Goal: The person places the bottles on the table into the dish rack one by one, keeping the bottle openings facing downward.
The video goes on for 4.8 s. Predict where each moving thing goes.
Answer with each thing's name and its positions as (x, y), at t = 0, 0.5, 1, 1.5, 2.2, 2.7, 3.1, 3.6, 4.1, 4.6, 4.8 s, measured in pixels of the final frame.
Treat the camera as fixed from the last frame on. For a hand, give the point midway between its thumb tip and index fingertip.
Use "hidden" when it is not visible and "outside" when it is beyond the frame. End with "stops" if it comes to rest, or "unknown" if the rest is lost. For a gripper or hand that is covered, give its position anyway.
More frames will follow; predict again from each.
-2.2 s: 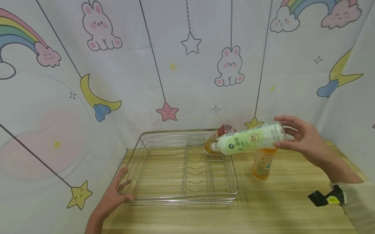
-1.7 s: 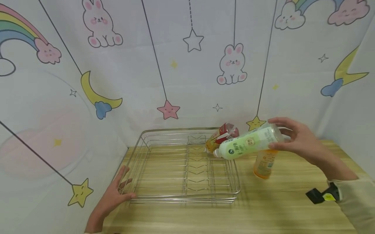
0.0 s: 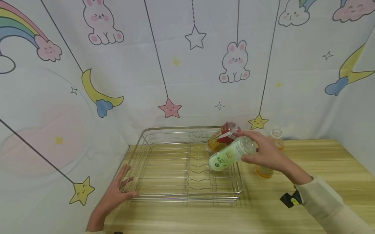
clear bottle with orange label: (267, 161) (267, 161) (267, 161) (267, 161) (272, 156) (273, 156) (279, 156) (291, 162) (297, 172) (293, 173) (291, 172)
right hand: (235, 145) (239, 147) (274, 125) (277, 152) (263, 160) (260, 161) (264, 161) (271, 166) (273, 173) (270, 173) (269, 174)

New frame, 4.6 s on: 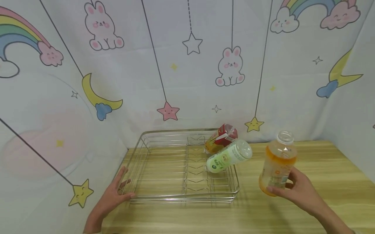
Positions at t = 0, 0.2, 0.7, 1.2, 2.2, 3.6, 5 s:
clear bottle with orange label: (278, 165) (276, 164) (265, 162) (250, 160) (231, 172) (215, 177) (214, 175)
left hand: (128, 176) (127, 177) (133, 173) (146, 175) (174, 177) (191, 177) (183, 178)
right hand: (265, 173) (264, 174) (259, 172) (250, 170) (244, 172) (234, 169) (235, 167)

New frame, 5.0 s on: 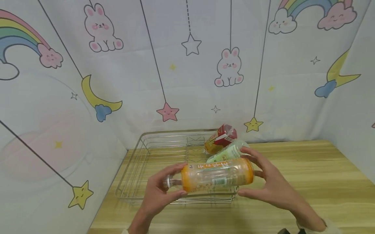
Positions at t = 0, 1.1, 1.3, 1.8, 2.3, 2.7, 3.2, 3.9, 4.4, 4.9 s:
clear bottle with orange label: (213, 175) (214, 176) (213, 175) (222, 169) (238, 159) (247, 155) (251, 158) (247, 168) (244, 171) (237, 173)
left hand: (183, 178) (183, 178) (182, 177) (168, 173) (144, 167) (137, 168) (132, 171) (131, 177) stops
right hand: (234, 167) (237, 167) (237, 166) (245, 161) (262, 152) (270, 149) (273, 150) (265, 156) (253, 159) (241, 163)

